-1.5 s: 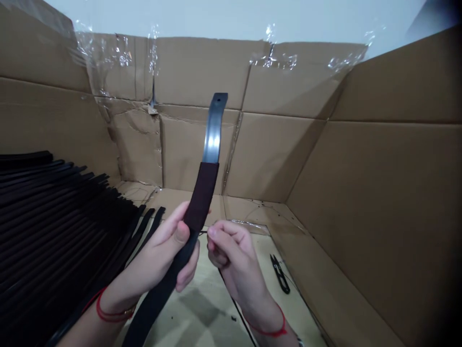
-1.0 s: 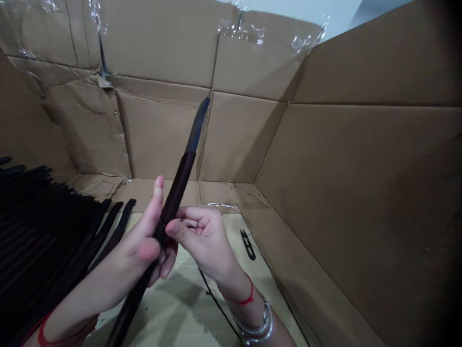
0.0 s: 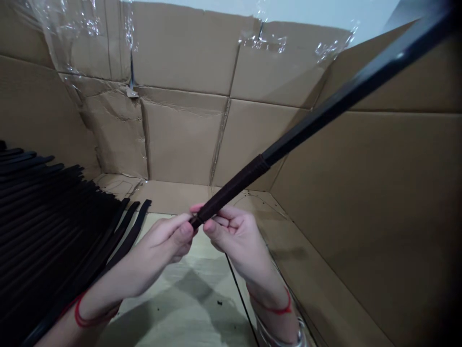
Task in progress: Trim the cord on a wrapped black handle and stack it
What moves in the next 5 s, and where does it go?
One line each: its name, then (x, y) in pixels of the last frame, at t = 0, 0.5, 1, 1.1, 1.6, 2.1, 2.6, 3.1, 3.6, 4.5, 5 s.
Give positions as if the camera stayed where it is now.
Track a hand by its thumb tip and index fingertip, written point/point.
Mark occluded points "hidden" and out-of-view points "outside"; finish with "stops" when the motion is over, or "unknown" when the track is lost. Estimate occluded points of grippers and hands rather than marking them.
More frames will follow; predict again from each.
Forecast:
curved black handle with cord wrap: (220, 200) (189, 194) (199, 217) (202, 214) (199, 189) (208, 187) (219, 192) (220, 181) (218, 185) (218, 192) (216, 183)
dark brown cord: (237, 284) (217, 297) (208, 301) (206, 309) (213, 281) (220, 216) (220, 269) (221, 265) (285, 343) outside (303, 342)
left hand: (199, 222)/(198, 237) (171, 204)/(176, 269) (172, 225)/(180, 269) (173, 227)/(180, 261) (183, 207)/(187, 238) (189, 215)/(192, 244) (183, 211)/(195, 248) (204, 230)/(199, 245) (196, 229)/(192, 242) (184, 229)/(182, 275) (196, 230)/(201, 249)
right hand: (195, 221)/(191, 212) (177, 214)/(183, 242) (179, 242)/(168, 228) (179, 235)/(175, 227) (188, 210)/(183, 223) (196, 203)/(193, 218) (196, 207)/(198, 231) (198, 212)/(196, 206) (197, 207)/(193, 205) (197, 220)/(194, 232) (200, 214)/(191, 210)

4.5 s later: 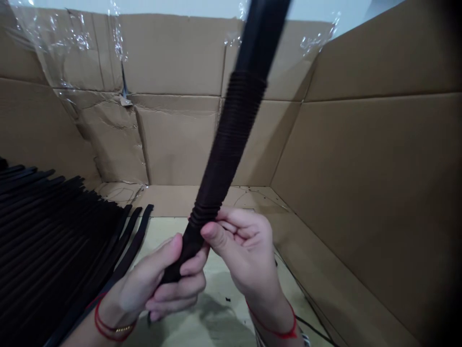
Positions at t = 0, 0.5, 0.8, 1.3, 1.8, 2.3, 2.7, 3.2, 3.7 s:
curved black handle with cord wrap: (214, 188) (212, 179) (216, 181) (208, 193) (201, 198) (211, 199) (217, 198) (207, 191) (203, 192)
dark brown cord: (309, 326) (299, 315) (296, 313) (300, 325) (285, 311) (276, 310) (306, 297) (323, 283) (321, 282)
left hand: (184, 226)/(186, 269) (197, 226)/(204, 244) (192, 220)/(204, 240) (168, 215)/(186, 266) (177, 222)/(196, 267) (180, 216)/(191, 255) (185, 216)/(200, 255) (184, 224)/(197, 265) (200, 230)/(201, 234)
right hand: (194, 215)/(194, 227) (198, 209)/(190, 207) (193, 206)/(194, 219) (167, 238)/(177, 237) (177, 229)/(182, 249) (184, 214)/(183, 227) (193, 221)/(187, 203) (204, 218)/(189, 219) (192, 214)/(179, 210)

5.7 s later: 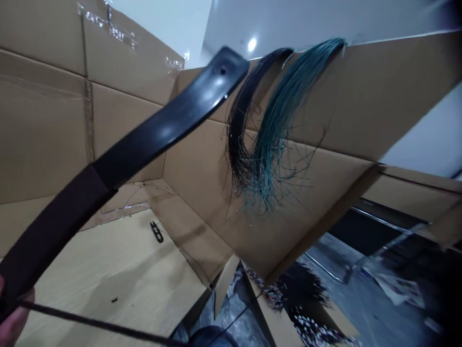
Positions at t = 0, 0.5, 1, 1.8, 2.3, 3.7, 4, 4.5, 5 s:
curved black handle with cord wrap: hidden hidden (14, 196) (28, 181) (43, 175) (65, 169) (48, 161) (33, 175) (48, 165)
dark brown cord: hidden hidden (35, 307) (45, 280) (58, 273) (73, 276) (67, 283) (76, 274) (68, 270)

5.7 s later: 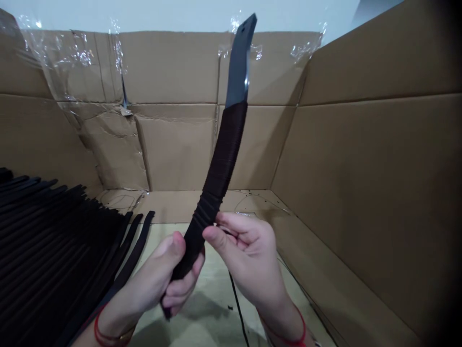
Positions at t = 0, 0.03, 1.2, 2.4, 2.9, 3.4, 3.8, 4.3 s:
curved black handle with cord wrap: (214, 188) (212, 186) (201, 181) (217, 178) (207, 188) (186, 188) (208, 195) (190, 201)
dark brown cord: (236, 299) (237, 304) (247, 342) (244, 328) (228, 307) (234, 329) (243, 315) (217, 244)
left hand: (184, 233)/(199, 269) (186, 234)/(199, 261) (189, 238)/(205, 270) (192, 235)/(207, 269) (180, 227)/(199, 259) (184, 234)/(190, 285) (190, 228)/(194, 300) (175, 232)/(181, 275)
right hand: (194, 228)/(192, 236) (198, 221)/(195, 233) (197, 226)/(192, 250) (191, 232)/(191, 246) (180, 232)/(183, 239) (174, 247)/(177, 239) (203, 218)/(215, 226) (184, 229)/(187, 247)

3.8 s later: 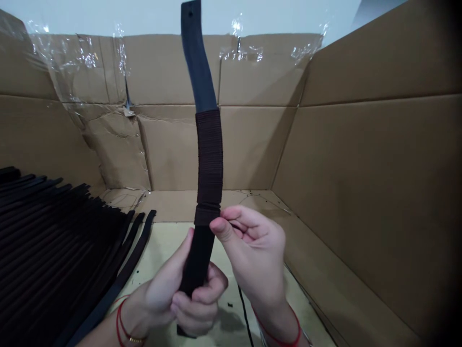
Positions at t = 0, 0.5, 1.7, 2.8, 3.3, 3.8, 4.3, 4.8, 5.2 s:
curved black handle with cord wrap: (209, 193) (193, 198) (204, 188) (226, 191) (224, 203) (224, 183) (226, 188) (234, 185) (226, 198)
dark brown cord: (243, 304) (218, 239) (233, 283) (240, 307) (227, 285) (240, 298) (233, 288) (239, 289) (228, 292)
left hand: (192, 225)/(195, 293) (178, 227)/(183, 268) (189, 216)/(196, 238) (194, 226)/(196, 251) (190, 225)/(200, 272) (197, 228)/(201, 258) (203, 232)/(209, 254) (203, 238)/(200, 254) (184, 256)/(206, 261)
right hand: (204, 214)/(216, 222) (187, 224)/(190, 241) (208, 203)/(204, 216) (204, 207)/(199, 208) (207, 227)/(191, 219) (214, 209)/(208, 224) (210, 205)/(202, 216) (204, 214)/(199, 213) (203, 228)/(193, 220)

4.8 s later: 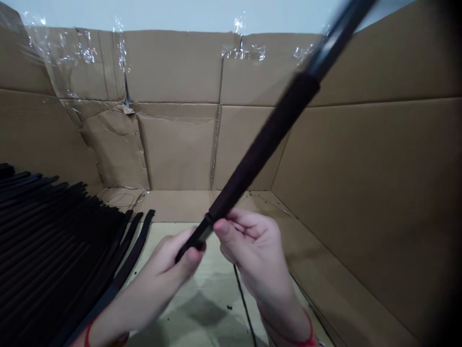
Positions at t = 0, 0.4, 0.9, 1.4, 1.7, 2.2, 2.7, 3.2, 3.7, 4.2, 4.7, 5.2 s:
curved black handle with cord wrap: (237, 186) (229, 200) (222, 194) (216, 192) (207, 190) (221, 188) (217, 196) (194, 201) (202, 195) (195, 196) (200, 199) (205, 201)
dark brown cord: (243, 297) (231, 301) (229, 296) (229, 311) (228, 301) (238, 314) (237, 304) (236, 310) (238, 307) (253, 327) (239, 317) (230, 306)
left hand: (203, 241)/(200, 257) (184, 261)/(206, 264) (193, 228)/(205, 256) (184, 222)/(196, 259) (188, 228)/(191, 258) (193, 225)/(200, 251) (184, 228)/(198, 271) (178, 237)/(195, 295) (167, 232)/(193, 280) (174, 224)/(195, 293) (179, 225)/(185, 282) (186, 223)/(191, 281)
right hand: (205, 216)/(200, 215) (205, 232)/(194, 222) (202, 215)/(199, 224) (189, 227)/(193, 233) (196, 226)/(195, 238) (197, 214)/(202, 234) (191, 240)/(198, 232) (187, 245)/(202, 228) (186, 246)/(190, 227) (179, 244)/(182, 239) (184, 243)/(198, 247) (192, 233)/(197, 245)

